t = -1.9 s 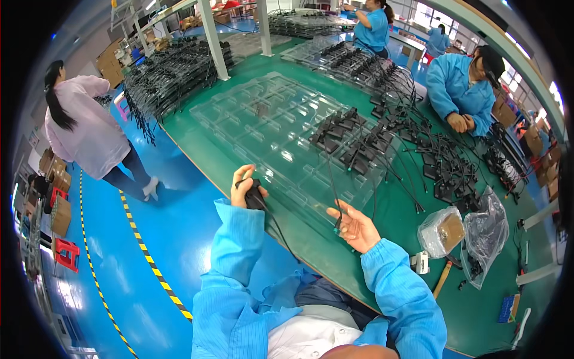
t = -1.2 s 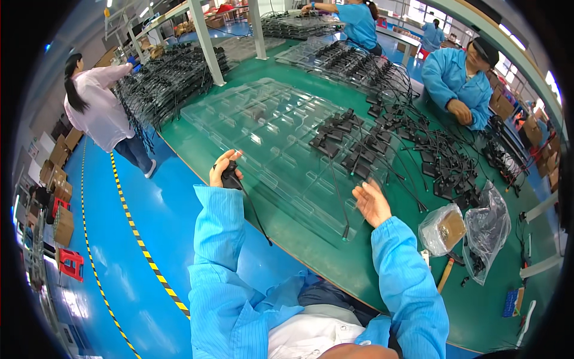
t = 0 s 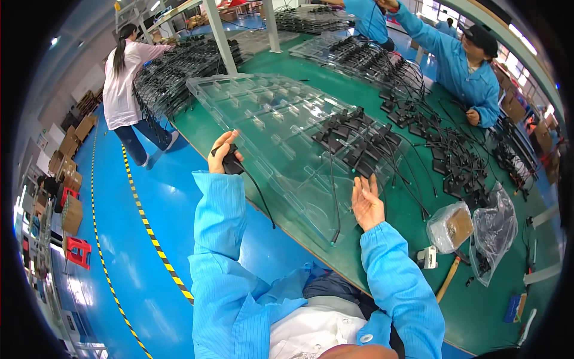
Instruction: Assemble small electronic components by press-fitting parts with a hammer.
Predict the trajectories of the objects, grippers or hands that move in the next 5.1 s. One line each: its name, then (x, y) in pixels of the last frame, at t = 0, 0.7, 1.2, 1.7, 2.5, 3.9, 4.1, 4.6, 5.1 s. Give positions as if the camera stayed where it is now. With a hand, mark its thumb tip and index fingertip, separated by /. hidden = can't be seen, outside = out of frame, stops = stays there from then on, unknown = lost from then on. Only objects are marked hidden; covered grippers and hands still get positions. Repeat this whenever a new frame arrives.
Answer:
clear plastic tray of black components: (300, 144) (308, 142) (308, 143) (304, 152) (297, 150) (304, 159) stops
black electronic component with cable: (231, 160) (235, 169) (237, 177) (241, 197) (240, 197) (238, 229) (346, 258) (404, 284) (406, 288)
left hand: (232, 145)/(235, 134) (233, 155)/(237, 142) (240, 168)/(245, 150) (242, 191)/(248, 174) (237, 182)/(239, 166) (238, 217)/(232, 200) (360, 274)/(363, 243) (410, 299)/(425, 268) (405, 299)/(428, 274)
right hand: (367, 195)/(376, 177) (384, 200)/(393, 177) (395, 205)/(406, 183) (396, 212)/(403, 190) (385, 194)/(390, 173) (364, 287)/(363, 287) (389, 278)/(386, 275) (418, 293)/(413, 288) (418, 293)/(413, 287)

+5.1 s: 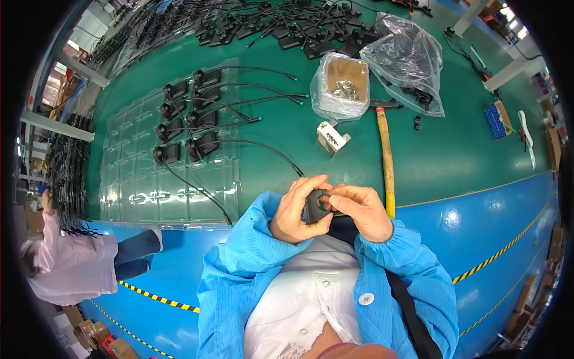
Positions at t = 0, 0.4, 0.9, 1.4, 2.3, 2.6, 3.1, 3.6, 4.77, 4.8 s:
black electronic component with cable: (315, 206) (320, 194) (322, 146) (324, 147) (327, 147) stops
small metal pin: hidden hidden hidden hidden (336, 87) (344, 92) (337, 132) (338, 143) stops
left hand: (328, 213)/(325, 178) (332, 199)/(329, 164) (332, 155)/(326, 126) (334, 153)/(328, 126) (335, 154)/(330, 127) (336, 152)/(329, 124) (337, 151)/(330, 123) stops
right hand: (333, 202)/(324, 199) (335, 189)/(326, 185) (375, 152)/(367, 142) (355, 93)/(347, 86) (345, 90)/(344, 88) (351, 93)/(350, 94) (347, 134)/(341, 132) (344, 144)/(341, 141) (341, 148)/(339, 141) (342, 148)/(339, 141)

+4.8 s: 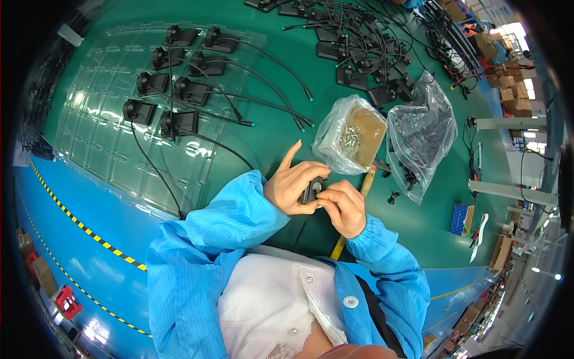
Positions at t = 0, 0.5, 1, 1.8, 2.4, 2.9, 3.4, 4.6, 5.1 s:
small metal pin: (317, 199) (316, 200) (315, 200) (334, 198) (328, 199) (316, 200) hidden (312, 199) hidden
right hand: (320, 201)/(322, 195) (320, 201)/(321, 197) (318, 200)/(320, 196) (337, 203)/(343, 197) (330, 200)/(335, 200) (315, 201)/(321, 199) unknown

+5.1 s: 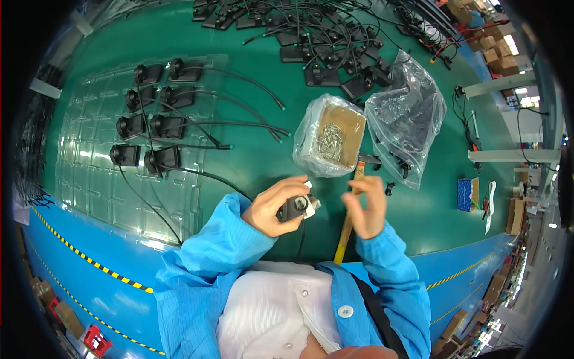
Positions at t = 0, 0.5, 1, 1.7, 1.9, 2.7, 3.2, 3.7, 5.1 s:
black electronic component with cable: (294, 207) (297, 205) (301, 201) (304, 198) (308, 198) stops
wooden-handled hammer: (349, 215) (369, 204) (370, 230) (373, 233) (357, 228) (382, 243) (355, 227) (381, 237) (356, 228)
left hand: (301, 215)/(308, 193) (301, 212)/(310, 190) (306, 211)/(308, 191) (306, 210)/(306, 190) (309, 210)/(309, 190) (306, 208)/(306, 189) stops
right hand: (336, 205)/(349, 188) (365, 204)/(362, 200) (371, 243)/(372, 225) (369, 245)/(371, 226) (366, 243)/(365, 223) (372, 251)/(371, 234) (369, 245)/(365, 227) (365, 247)/(366, 227) (365, 242)/(363, 223)

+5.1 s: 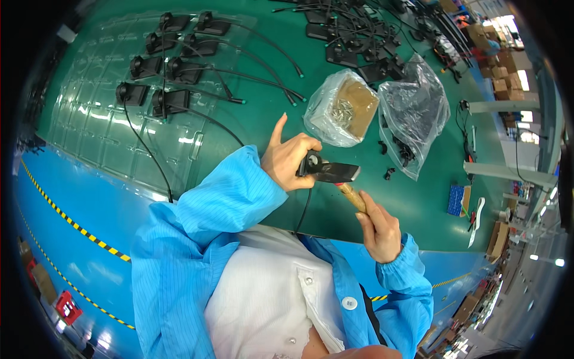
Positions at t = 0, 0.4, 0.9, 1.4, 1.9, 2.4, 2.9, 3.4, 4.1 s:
black electronic component with cable: (309, 164) (299, 163) (296, 210) (276, 176) (216, 178) (92, 61) (147, 34) (150, 19) (150, 19)
wooden-handled hammer: (355, 199) (390, 191) (385, 190) (371, 184) (364, 183) (363, 179) (365, 180) (359, 177) (384, 185)
left hand: (310, 171)/(316, 150) (306, 175)/(313, 150) (308, 220)/(310, 214) (294, 199)/(276, 143) (216, 183)/(207, 144) (79, 53)/(82, 59) (135, 33)/(127, 32) (269, 6)/outside (290, 40)/(291, 30)
right hand: (363, 215)/(363, 193) (385, 211)/(388, 190) (379, 210)/(383, 190) (370, 197)/(370, 181) (361, 192)/(360, 180) (361, 190)/(359, 181) (358, 191)/(357, 184) (351, 190)/(357, 186) (318, 139)/(323, 130)

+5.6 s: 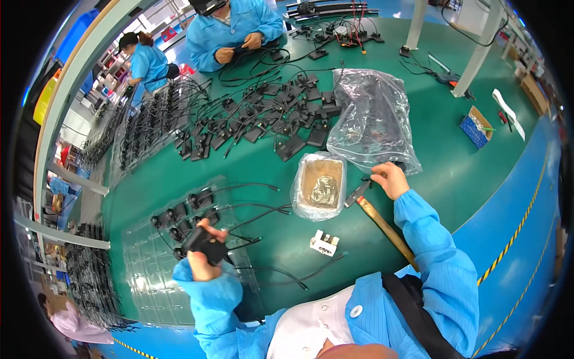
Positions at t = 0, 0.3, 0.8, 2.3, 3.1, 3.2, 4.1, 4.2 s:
black electronic component with cable: (205, 245) (220, 250) (255, 242) (302, 247) (307, 243) stops
small black plastic clip: (372, 177) (370, 179) (369, 177) (293, 231) (298, 253) stops
left hand: (199, 252)/(204, 220) (216, 255)/(216, 226) (270, 253)/(258, 223) (298, 230)/(308, 224) (325, 264)/(313, 222) (325, 261)/(312, 224) (333, 266)/(312, 223) (333, 263)/(312, 225)
right hand: (373, 178)/(373, 173) (374, 176)/(368, 171) (378, 177)/(372, 175) (321, 227)/(314, 217) (325, 247)/(320, 240) (324, 247)/(320, 240) (328, 250)/(324, 243) (329, 250)/(324, 243)

